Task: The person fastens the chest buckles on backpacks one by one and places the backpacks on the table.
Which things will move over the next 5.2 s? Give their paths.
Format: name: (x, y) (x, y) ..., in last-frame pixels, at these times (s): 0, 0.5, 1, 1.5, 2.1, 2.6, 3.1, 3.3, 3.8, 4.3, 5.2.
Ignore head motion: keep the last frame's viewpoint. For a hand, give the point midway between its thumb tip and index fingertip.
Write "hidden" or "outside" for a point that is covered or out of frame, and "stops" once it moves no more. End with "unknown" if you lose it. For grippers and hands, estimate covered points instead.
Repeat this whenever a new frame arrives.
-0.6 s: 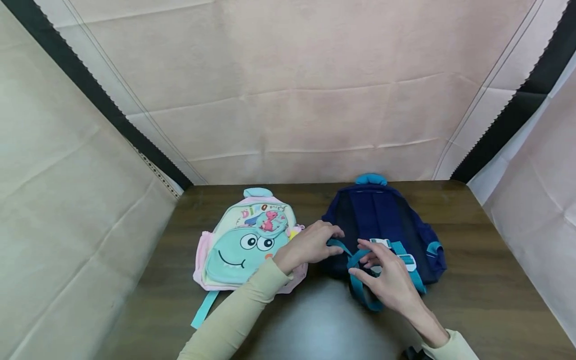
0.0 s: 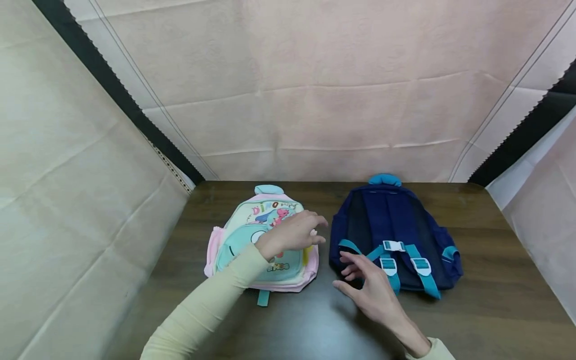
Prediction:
left hand: (325, 234) (307, 217) (300, 205) (298, 203) (299, 207) (300, 208) (300, 209) (300, 208) (300, 207) (299, 203) (298, 198)
right hand: (334, 269) (319, 276) (315, 276) (308, 274) (304, 268) stops

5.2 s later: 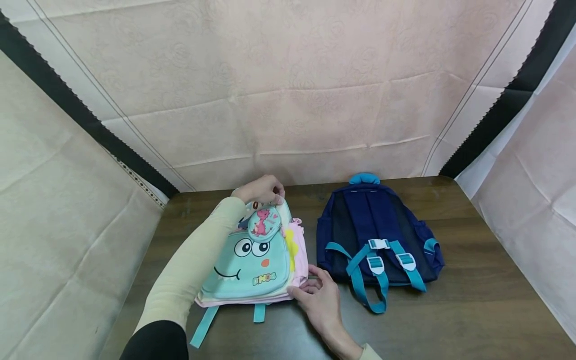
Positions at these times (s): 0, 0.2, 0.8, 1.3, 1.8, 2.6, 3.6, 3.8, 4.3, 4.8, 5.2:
pink and mint cartoon backpack: (254, 252) (254, 252) (256, 250) (258, 247) (260, 245) (265, 241) (269, 235) (272, 234) (277, 232) (281, 231) (285, 229)
left hand: (282, 203) (281, 202) (282, 197) (282, 192) (282, 188) (279, 179) (276, 170) (275, 168) (274, 165) (272, 161) (271, 158)
right hand: (296, 276) (296, 276) (298, 275) (301, 269) (302, 266) (302, 256) (301, 244) (301, 241) (303, 235) (300, 232) (301, 230)

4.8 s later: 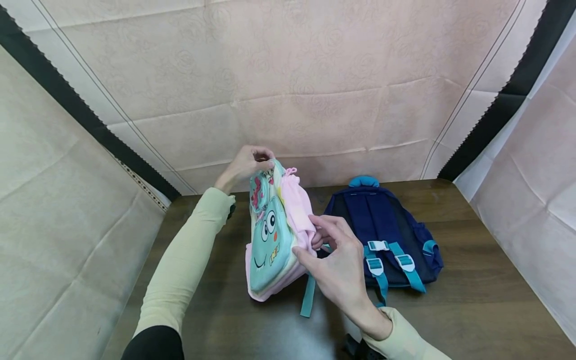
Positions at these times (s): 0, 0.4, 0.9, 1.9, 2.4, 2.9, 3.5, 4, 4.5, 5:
pink and mint cartoon backpack: (281, 231) (285, 229) (284, 227) (275, 232) (270, 235) (267, 235) (262, 236) (256, 238) stops
left hand: (272, 164) (271, 160) (266, 161) (255, 167) (251, 165) (252, 168) (247, 171) (239, 172) stops
right hand: (300, 232) (300, 230) (295, 229) (283, 238) (277, 242) (272, 249) (265, 266) (263, 271) (269, 269) (286, 261)

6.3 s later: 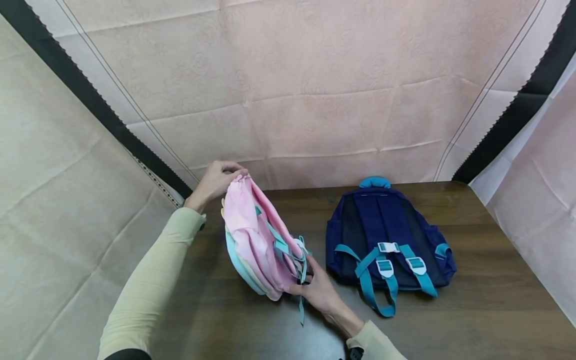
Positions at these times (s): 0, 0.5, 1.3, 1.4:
pink and mint cartoon backpack: (259, 238) (252, 240) (250, 246) (251, 246)
left hand: (244, 171) (238, 177) (231, 207) (232, 208)

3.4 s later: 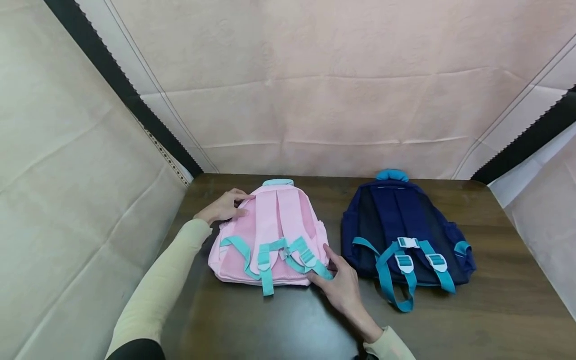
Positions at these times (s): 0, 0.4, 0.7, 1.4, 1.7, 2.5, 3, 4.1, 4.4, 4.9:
left hand: (249, 205) (249, 205) (254, 198) (288, 237) (283, 244) (278, 243) (269, 243) (267, 245) (265, 242) (262, 243)
right hand: (315, 259) (314, 261) (314, 260) (301, 252) (294, 253) (285, 255) (281, 256) (281, 257) (283, 256) (285, 254)

